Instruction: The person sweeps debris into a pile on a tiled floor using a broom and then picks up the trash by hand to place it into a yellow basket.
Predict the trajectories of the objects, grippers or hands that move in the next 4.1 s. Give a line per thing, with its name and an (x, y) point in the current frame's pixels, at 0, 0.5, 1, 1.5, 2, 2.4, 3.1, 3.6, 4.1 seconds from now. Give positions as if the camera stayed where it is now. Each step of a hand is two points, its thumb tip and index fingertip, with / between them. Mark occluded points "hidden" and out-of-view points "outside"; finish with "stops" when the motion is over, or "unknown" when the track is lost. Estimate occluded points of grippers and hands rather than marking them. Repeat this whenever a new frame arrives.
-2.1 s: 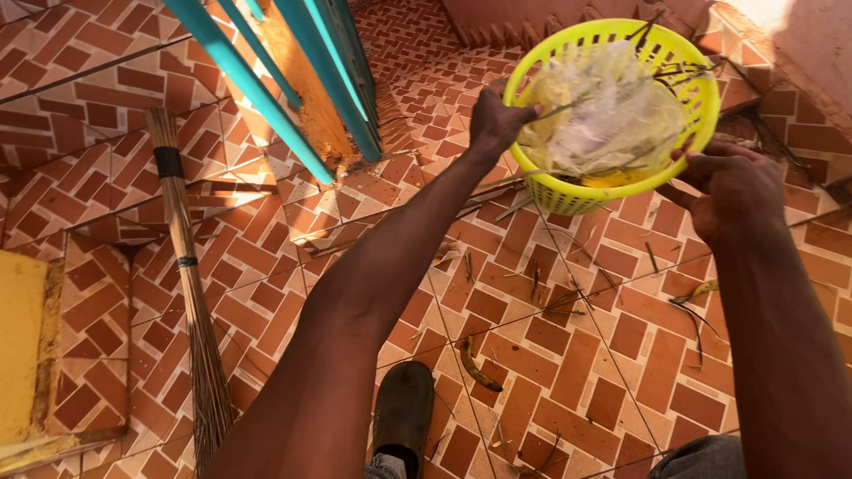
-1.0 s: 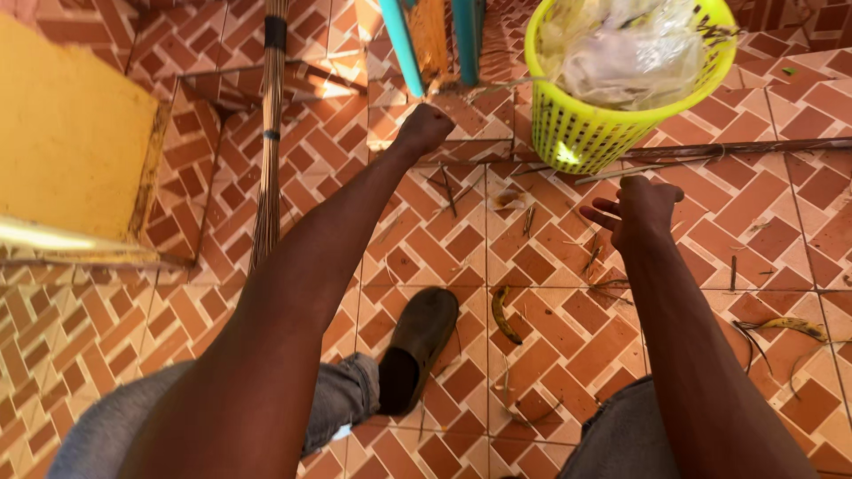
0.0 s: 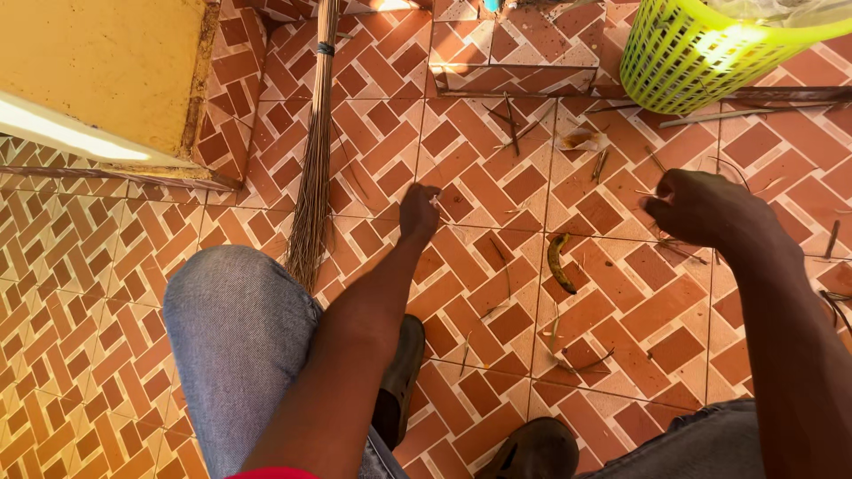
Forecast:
bunch of twigs and scraps: (570, 357) (570, 357) (570, 357) (585, 346) (527, 265) (509, 255) (483, 255) (550, 263) (553, 256)
left hand: (430, 198)/(435, 193) (449, 272)/(452, 269) (501, 315)/(484, 300) (558, 372)/(563, 359) (533, 294)/(533, 290) (516, 272)/(515, 269) (481, 267)/(474, 251) (560, 280)/(533, 261) (538, 265)/(536, 263)
right hand: (642, 201)/(664, 202) (594, 210)/(602, 195) (580, 215)/(586, 198) (589, 208)/(595, 190) (586, 206)/(591, 188) (583, 206)/(590, 191) stops

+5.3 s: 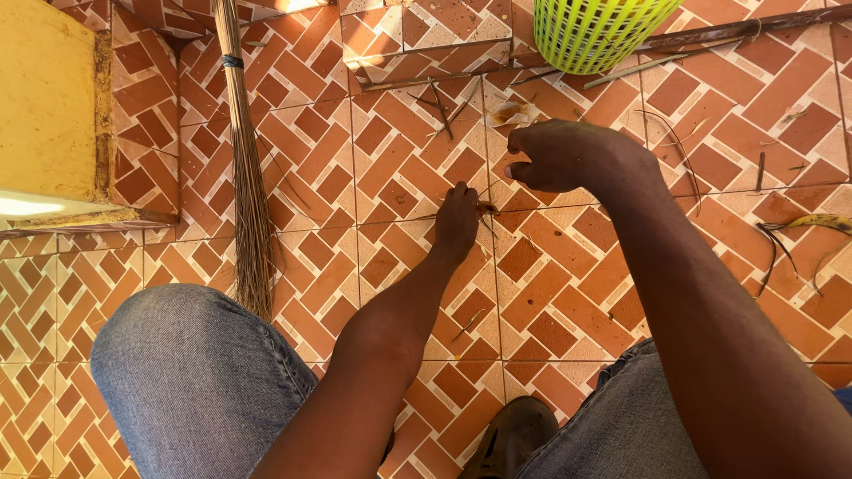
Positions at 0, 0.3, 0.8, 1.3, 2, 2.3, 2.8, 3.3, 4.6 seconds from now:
bunch of twigs and scraps: (475, 209) (465, 207) (494, 261) (482, 308) (447, 142) (414, 120) (460, 126) (506, 124) (682, 102)
dark spotted banana peel: (486, 208) (479, 208) (509, 267) (492, 314) hidden hidden hidden hidden hidden
left hand: (476, 203)/(473, 200) (467, 216)/(462, 204) (486, 264)/(491, 254) (472, 323)/(473, 315) (451, 159)/(441, 155) (416, 133)/(404, 130) (455, 134)/(455, 128) (536, 132)/(491, 128) (674, 112)/(691, 89)
right hand: (509, 173)/(514, 153) (515, 173)/(520, 151) (514, 174)/(525, 160) (521, 177)/(525, 152) (504, 196)/(510, 180) (570, 220)/(579, 205) (630, 210)/(636, 198) (628, 214)/(632, 201) (817, 295)/(826, 292)

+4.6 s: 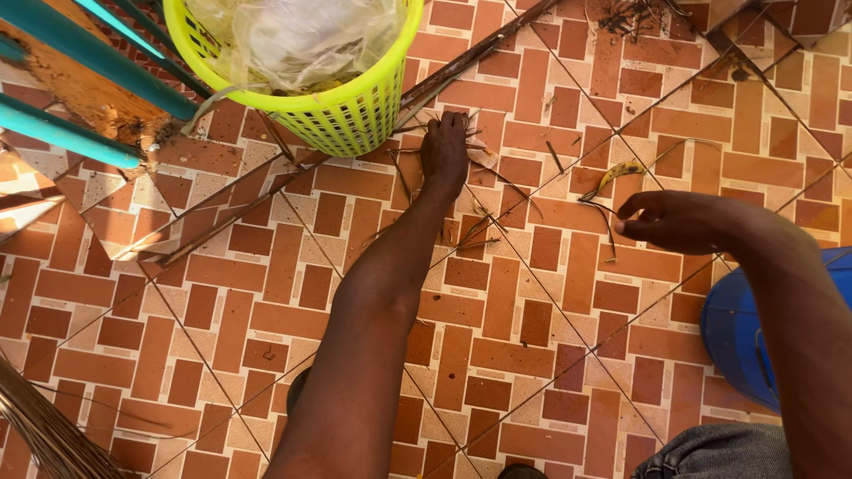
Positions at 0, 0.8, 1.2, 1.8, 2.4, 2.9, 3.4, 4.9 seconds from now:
bunch of twigs and scraps: (453, 133) (547, 148) (582, 195) (542, 212) (527, 202) outside outside (323, 15)
yellow banana peel: (620, 172) (620, 172) (627, 180) (578, 221) hidden hidden hidden hidden
left hand: (452, 142)/(452, 121) (546, 135)/(554, 132) (585, 209)/(598, 187) (530, 215)/(548, 211) (516, 195)/(528, 195) outside (343, 14)/outside (412, 141)/(415, 129)
right hand: (618, 228)/(622, 220) (682, 219)/(687, 214) (647, 218)/(651, 215) (606, 209)/(609, 201) (590, 201)/(594, 191) (512, 89)/(526, 83) (482, 115)/(494, 111) (549, 195)/(553, 181)

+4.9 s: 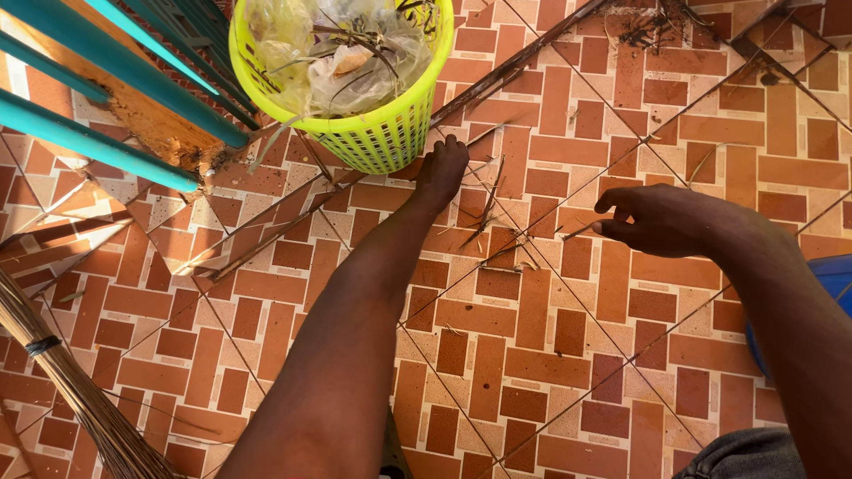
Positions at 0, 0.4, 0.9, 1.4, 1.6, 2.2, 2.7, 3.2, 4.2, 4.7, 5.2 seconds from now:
bundle of dry stalks: (490, 213) (499, 210) (517, 261) (535, 252) (571, 283) (531, 295) (493, 266) (484, 330) (429, 3) (411, 40) (393, 79)
left hand: (448, 166)/(452, 154) (490, 183)/(481, 179) (504, 255)/(499, 252) (514, 240)/(516, 243) (550, 260)/(559, 265) (503, 277)/(502, 273) (468, 255)/(466, 253) (463, 335)/(472, 310) (419, 30)/outside unknown
right hand: (599, 228)/(603, 211) (589, 223)/(590, 204) (583, 223)/(588, 207) (593, 221)/(595, 204) (600, 227)/(604, 211) (591, 232)/(595, 215) (597, 236)/(601, 217) (584, 242)/(582, 223) (655, 176)/(663, 165) (627, 188)/(631, 179) (606, 193)/(608, 185)

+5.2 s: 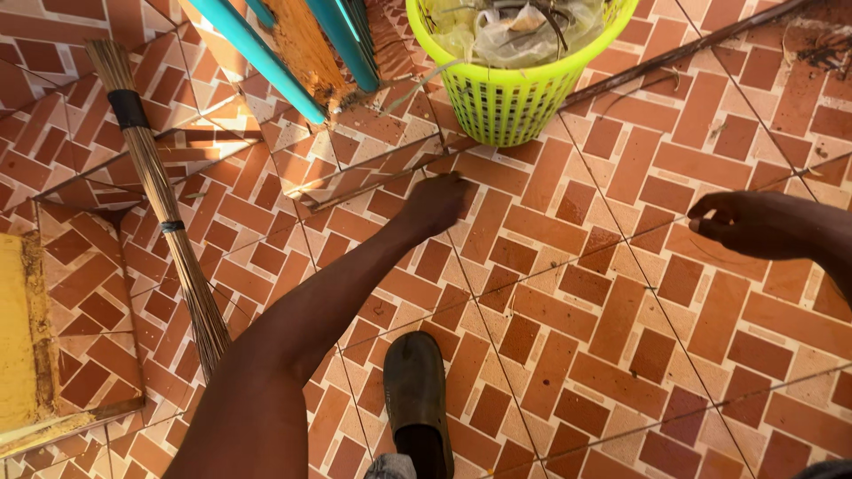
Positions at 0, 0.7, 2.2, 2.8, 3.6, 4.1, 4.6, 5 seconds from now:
few thin twigs: hidden hidden hidden (717, 246) (759, 151) (704, 174) (695, 170) (686, 151)
left hand: (465, 206)/(465, 188) (581, 210)/(576, 194) (760, 203)/(772, 201) (733, 213)/(730, 218) (792, 138)/(835, 107) (743, 159)/(746, 165) (723, 147)/(727, 147) (685, 142)/(695, 139)
right hand: (694, 224)/(697, 217) (685, 221)/(691, 208) (687, 277)/(702, 273) (767, 250)/(787, 241) (797, 227)/(813, 218) (777, 209)/(792, 211) (769, 216)/(782, 218) (776, 216)/(790, 217)

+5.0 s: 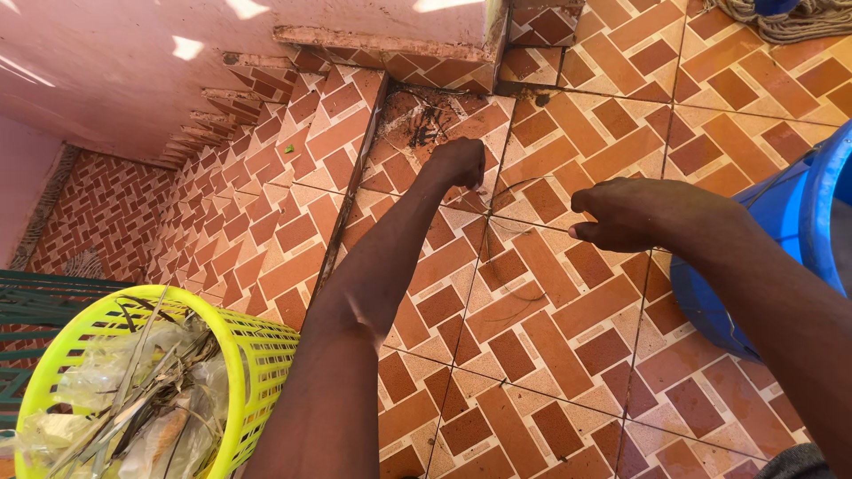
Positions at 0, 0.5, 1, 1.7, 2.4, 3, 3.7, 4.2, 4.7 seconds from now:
few thin twigs: (479, 197) (493, 231) (480, 148) (446, 214) (431, 192) (438, 199) (454, 179) (450, 193) (442, 155)
left hand: (471, 192)/(475, 185) (509, 192)/(511, 188) (487, 134)/(478, 139) (437, 180)/(430, 177) (422, 186)/(418, 179) (448, 129)/(451, 128) (458, 102)/(459, 103) (433, 161)/(429, 159) (438, 168)/(442, 167)
right hand: (576, 233)/(584, 215) (571, 235)/(576, 214) (565, 231)/(570, 209) (566, 230)/(571, 212) (567, 229)/(571, 211) (598, 270)/(592, 240) (629, 296)/(617, 255) (604, 280)/(600, 252) (600, 278)/(604, 256)

